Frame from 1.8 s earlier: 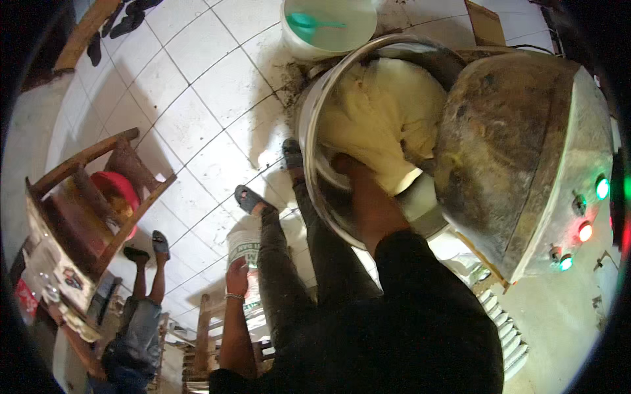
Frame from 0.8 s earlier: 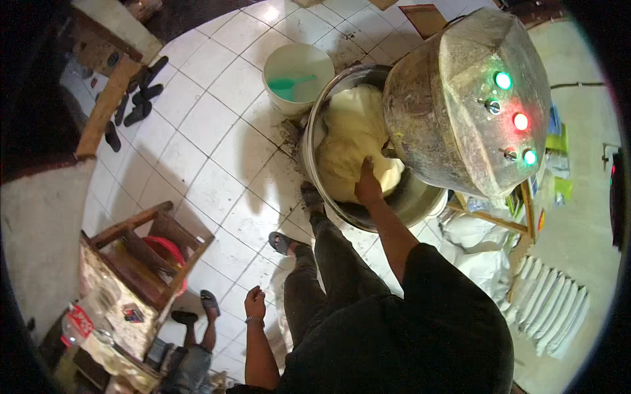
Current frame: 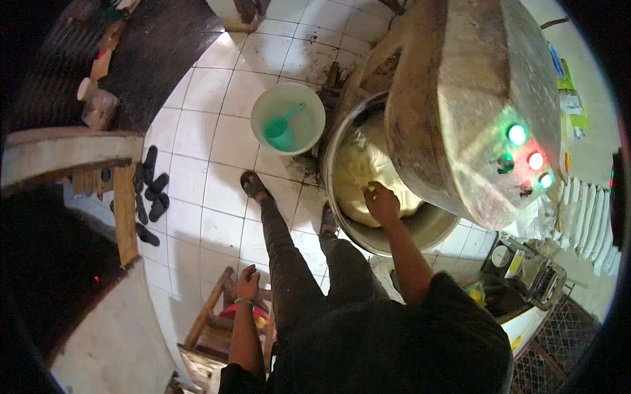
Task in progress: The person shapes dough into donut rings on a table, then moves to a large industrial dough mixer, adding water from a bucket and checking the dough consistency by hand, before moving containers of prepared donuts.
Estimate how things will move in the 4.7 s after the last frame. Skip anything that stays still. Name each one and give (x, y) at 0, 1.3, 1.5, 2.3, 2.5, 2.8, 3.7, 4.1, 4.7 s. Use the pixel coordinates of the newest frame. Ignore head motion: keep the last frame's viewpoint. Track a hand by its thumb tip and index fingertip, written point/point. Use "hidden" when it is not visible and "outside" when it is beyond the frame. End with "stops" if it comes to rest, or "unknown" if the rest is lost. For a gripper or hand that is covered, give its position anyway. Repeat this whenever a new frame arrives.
teal plastic water scoop: (279, 132) (275, 122) (277, 118) (378, 286) (409, 286) (410, 264) (415, 257) (410, 294) (418, 264)
large mass of pale dough: (367, 172) (374, 188) stops
left hand: (255, 275)/(251, 267) (179, 220)/(181, 214) (176, 214)/(178, 206) (211, 200)/(214, 191) (209, 209)/(211, 201) (202, 224)/(203, 217) (215, 220)/(215, 213) (218, 223)/(218, 216) (211, 225)/(211, 217)
right hand: (363, 191)/(368, 188) (263, 128)/(276, 131) (263, 130)/(276, 134) (350, 310)/(370, 308) (391, 296)/(406, 299) (398, 267)/(414, 270) (403, 259)/(420, 265) (404, 297)/(417, 299) (410, 265)/(426, 272)

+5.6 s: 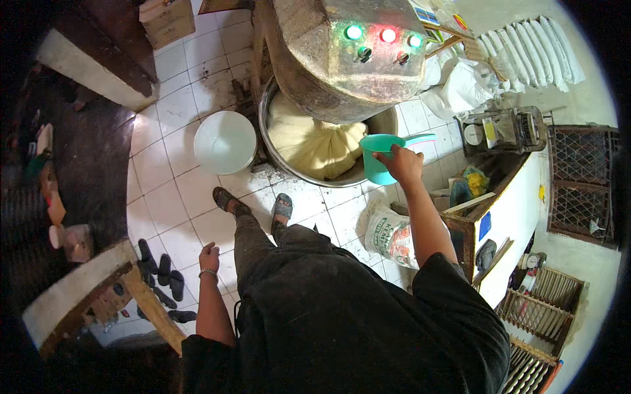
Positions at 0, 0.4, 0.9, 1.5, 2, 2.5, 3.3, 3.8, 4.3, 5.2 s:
teal plastic water scoop: (381, 156) (388, 179) (383, 178) (386, 176) (381, 160) (272, 189) (222, 159) (210, 164) (210, 164) hidden
left hand: (214, 249)/(211, 244) (212, 262)/(211, 258) (211, 246)/(208, 241) (213, 263)/(211, 259) (203, 243)/(200, 238) (204, 260)/(202, 257) (168, 285)/(168, 284) (198, 281)/(195, 278) (194, 293)/(195, 293) (73, 253)/(78, 255)
right hand: (373, 156)/(393, 157) (385, 188)/(401, 185) (376, 179)/(394, 175) (380, 176)/(398, 176) (375, 166)/(393, 164) (283, 221)/(299, 212) (227, 177)/(234, 169) (222, 187)/(228, 182) (228, 176)/(232, 172) (90, 158)/(94, 152)

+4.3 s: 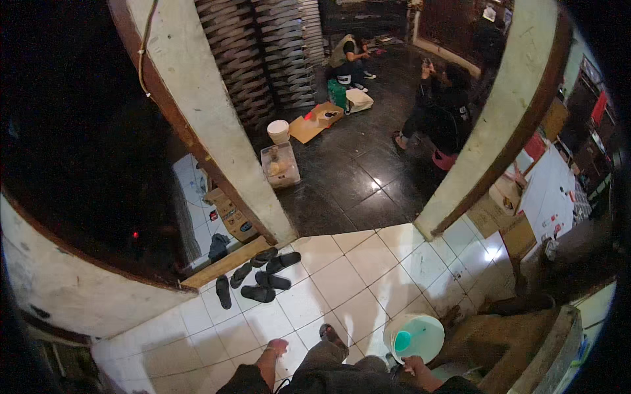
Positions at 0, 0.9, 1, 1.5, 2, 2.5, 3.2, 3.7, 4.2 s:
clear plastic container with a cup and bagged snacks: (280, 165) (280, 165) (280, 165) (280, 165) (278, 163) (292, 147) (303, 143) (302, 148) (306, 134)
translucent plastic lid with white sticker: hidden hidden hidden hidden hidden (274, 176) (275, 165) (303, 156) (309, 159)
left hand: (287, 347)/(284, 346) (296, 194)/(292, 198) (294, 191)/(291, 196) (275, 183)/(273, 185) (269, 191)/(267, 194) (265, 193)/(264, 196) (267, 190)/(268, 192) (290, 172)/(290, 172) (299, 172)/(300, 176)
right hand: (399, 360)/(401, 360) (386, 209)/(391, 213) (368, 184)/(372, 188) (289, 156)/(295, 158) (294, 157)/(297, 158) (308, 143)/(309, 144) (327, 149)/(328, 151) (324, 159)/(323, 160) (330, 152)/(330, 157)

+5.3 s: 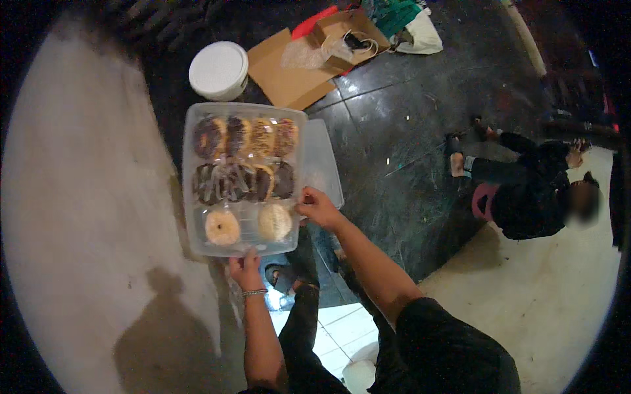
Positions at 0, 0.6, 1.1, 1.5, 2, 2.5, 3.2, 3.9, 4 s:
clear plastic container with a cup and bagged snacks: (321, 169) (321, 169) (321, 169) (321, 169) (321, 169) (321, 169) (321, 169) (275, 179) (269, 182)
translucent plastic lid with white sticker: (321, 161) (321, 161) (321, 161) (321, 161) (321, 161) (321, 161) (321, 161) (275, 173) (269, 176)
open clear container of donuts: (245, 179) (380, 104) (400, 87) (383, 90) (391, 88) (423, 91) (395, 89) (387, 92) (387, 92)
lidded clear donut container with green sticker: hidden (245, 170) (245, 170) (227, 192) (221, 190) (364, 99) (360, 97) (361, 109) (361, 109)
left hand: (248, 251)/(240, 248) (271, 233)/(271, 236) (266, 232)/(270, 232) (245, 247)/(246, 248) (219, 279)/(218, 276) (331, 169)/(326, 165) (361, 125)/(357, 123) (290, 227)/(288, 226) (287, 226)/(284, 225)
right hand: (294, 208)/(295, 202) (395, 137)/(396, 138) (404, 120)/(404, 117) (377, 128)/(374, 127) (387, 117)/(383, 121) (429, 127)/(426, 128) (390, 122)/(392, 125) (310, 165)/(307, 160) (304, 167)/(301, 162)

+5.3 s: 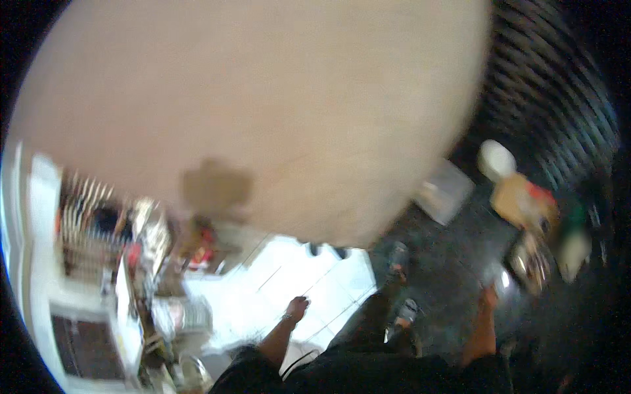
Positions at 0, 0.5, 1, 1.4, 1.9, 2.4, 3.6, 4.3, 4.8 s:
large mass of pale dough: hidden (210, 372) (210, 372) (210, 372) (210, 372) (222, 370) (228, 376) (220, 375) (222, 376)
left hand: (311, 304)/(309, 301) (291, 367)/(291, 365) (250, 372)/(254, 373) (249, 362)/(256, 363) (239, 338)/(244, 337) (198, 305)/(201, 304) (181, 316)/(184, 314) (179, 314)/(182, 313) (175, 312)/(178, 310)
right hand: (489, 285)/(480, 284) (347, 307)/(352, 311) (232, 276)/(237, 276) (184, 337)/(187, 335) (210, 380)/(208, 378) (214, 368)/(215, 366) (216, 365)/(217, 365) (203, 368)/(209, 369) (207, 363)/(210, 363)

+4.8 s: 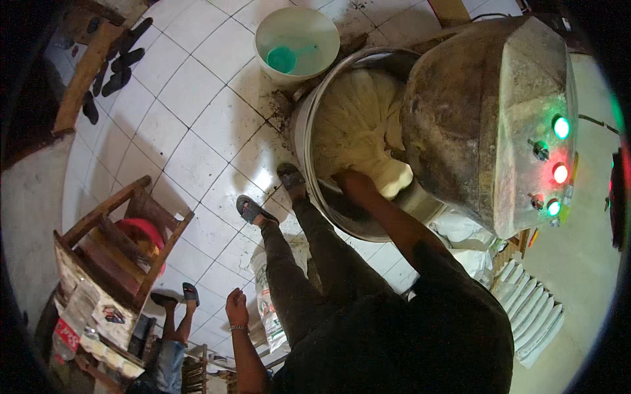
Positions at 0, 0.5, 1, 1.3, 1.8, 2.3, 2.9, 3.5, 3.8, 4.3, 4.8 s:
large mass of pale dough: (360, 133) (360, 136) (361, 134) (365, 134) (371, 131) (363, 133) (367, 149) (385, 198) (385, 198) (384, 177) (362, 148)
left hand: (240, 296)/(236, 290) (244, 285)/(240, 279) (246, 289)/(241, 283) (244, 293)/(240, 287) (249, 290)/(247, 286) (240, 304)/(235, 300) (199, 288)/(195, 282) unknown
right hand: (345, 189)/(341, 182) (347, 188)/(349, 183) (308, 166)/(310, 160) (342, 197)/(344, 187) (348, 202)/(352, 193) (349, 168)/(355, 168) (327, 180)/(329, 164) unknown

